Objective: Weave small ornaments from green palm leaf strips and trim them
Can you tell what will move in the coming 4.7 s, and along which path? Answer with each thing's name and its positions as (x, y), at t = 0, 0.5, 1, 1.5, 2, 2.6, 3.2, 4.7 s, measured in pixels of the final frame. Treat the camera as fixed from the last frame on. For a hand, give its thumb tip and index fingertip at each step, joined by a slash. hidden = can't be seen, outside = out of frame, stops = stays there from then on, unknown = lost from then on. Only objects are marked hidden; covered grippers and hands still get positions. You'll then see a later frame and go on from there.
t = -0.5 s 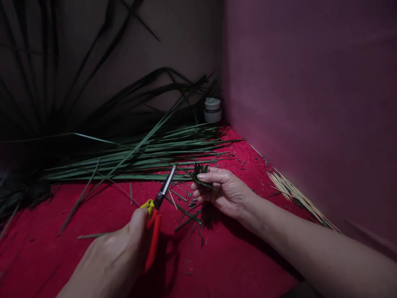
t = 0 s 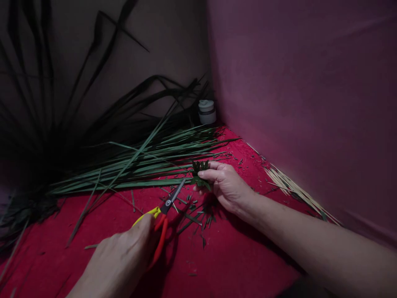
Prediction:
scissors with yellow and red handles: (165, 211) (170, 215) (176, 220) stops
woven green palm leaf ornament: (200, 175) (197, 178) (191, 186) (191, 183) (195, 182) (195, 214) (195, 268) (212, 229)
right hand: (199, 176)/(202, 171) (195, 182)/(194, 175) (187, 193)/(186, 173) (197, 184)/(193, 177) (198, 177)/(201, 171) (168, 216)/(166, 212) (151, 231)/(155, 242) (169, 216)/(172, 221)

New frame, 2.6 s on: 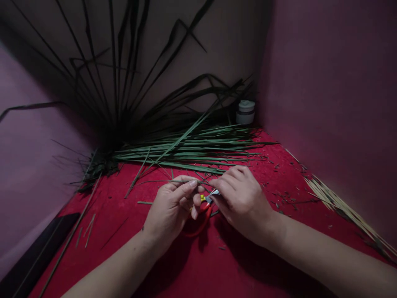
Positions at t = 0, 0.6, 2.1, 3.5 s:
woven green palm leaf ornament: (239, 193) (242, 231) (250, 211) (251, 237)
left hand: (199, 182)/(199, 184) (183, 173)/(181, 176) (206, 183)/(205, 189) (203, 177)/(203, 178)
right hand: (213, 190)/(211, 187) (203, 196)/(206, 204) (210, 192)/(212, 197) (212, 191)/(213, 194)

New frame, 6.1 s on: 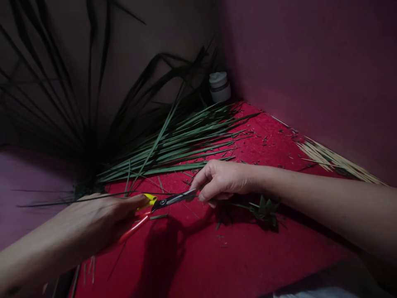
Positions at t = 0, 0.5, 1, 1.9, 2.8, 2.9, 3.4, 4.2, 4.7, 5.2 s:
scissors with yellow and red handles: hidden (157, 206) (165, 199) (175, 189) stops
woven green palm leaf ornament: (264, 212) (265, 211) (248, 211) (206, 183) (197, 158) (196, 156) (188, 155) (191, 159) (192, 157) (192, 154)
right hand: (202, 202)/(192, 202) (203, 203)/(192, 202) (197, 176)/(195, 175) (202, 139)/(200, 144) (198, 159)/(200, 157) (198, 156)/(200, 156) (197, 158)/(194, 157) (199, 159)/(193, 160) (202, 162)/(194, 161) (200, 157)/(197, 156)

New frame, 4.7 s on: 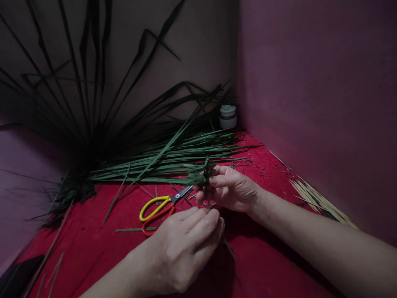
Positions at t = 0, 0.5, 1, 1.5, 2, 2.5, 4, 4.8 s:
woven green palm leaf ornament: (201, 175) (202, 172) (214, 157) (212, 163) (211, 171) (214, 169) (210, 168) (207, 173)
short thin pale stick: hidden hidden (200, 191) (200, 191) (200, 191) (192, 173) (177, 174) (186, 189)
left hand: (215, 236)/(228, 225) (217, 251)/(234, 238) (184, 193)/(186, 195) (193, 193)/(194, 195) (188, 194)/(190, 196) (193, 189)/(193, 191) (179, 178)/(177, 182) (197, 206)/(199, 189)
right hand: (210, 181)/(203, 179) (209, 176)/(205, 175) (222, 159)/(219, 157) (219, 167)/(213, 164) (219, 173)/(211, 170) (224, 173)/(214, 169) (219, 171)/(214, 169) (216, 174)/(211, 170)

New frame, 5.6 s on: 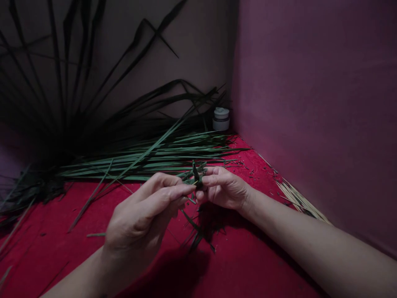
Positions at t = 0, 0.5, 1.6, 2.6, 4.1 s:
woven green palm leaf ornament: (195, 176) (196, 177) (192, 176) (188, 173) (183, 176)
left hand: (180, 201)/(199, 190) (184, 201)/(201, 191) (180, 186)/(187, 180) (181, 183)/(180, 188) (186, 188)/(181, 179)
right hand: (202, 182)/(193, 178) (201, 184)/(194, 180) (198, 182)/(193, 180) (191, 181)/(191, 180) (189, 181)/(194, 171)

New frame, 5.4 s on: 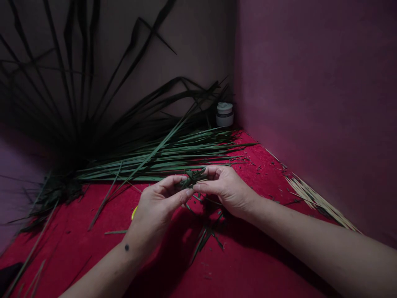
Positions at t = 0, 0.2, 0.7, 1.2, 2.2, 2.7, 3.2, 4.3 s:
woven green palm leaf ornament: (192, 179) (192, 179) (193, 178) (192, 183) (193, 183) (192, 184) (192, 185) (205, 160)
left hand: (197, 190)/(193, 179) (196, 190)/(193, 179) (197, 188)/(195, 178) (196, 187)/(193, 183) (191, 186)/(190, 180) (192, 188)/(186, 185) (187, 187)/(193, 179) (186, 197)/(184, 200)
right hand: (192, 188)/(194, 181) (192, 187)/(196, 182) (194, 186)/(196, 183) (195, 196)/(195, 191) (202, 189)/(195, 181) (197, 187)/(196, 185) (201, 184)/(193, 181) (212, 162)/(214, 157)

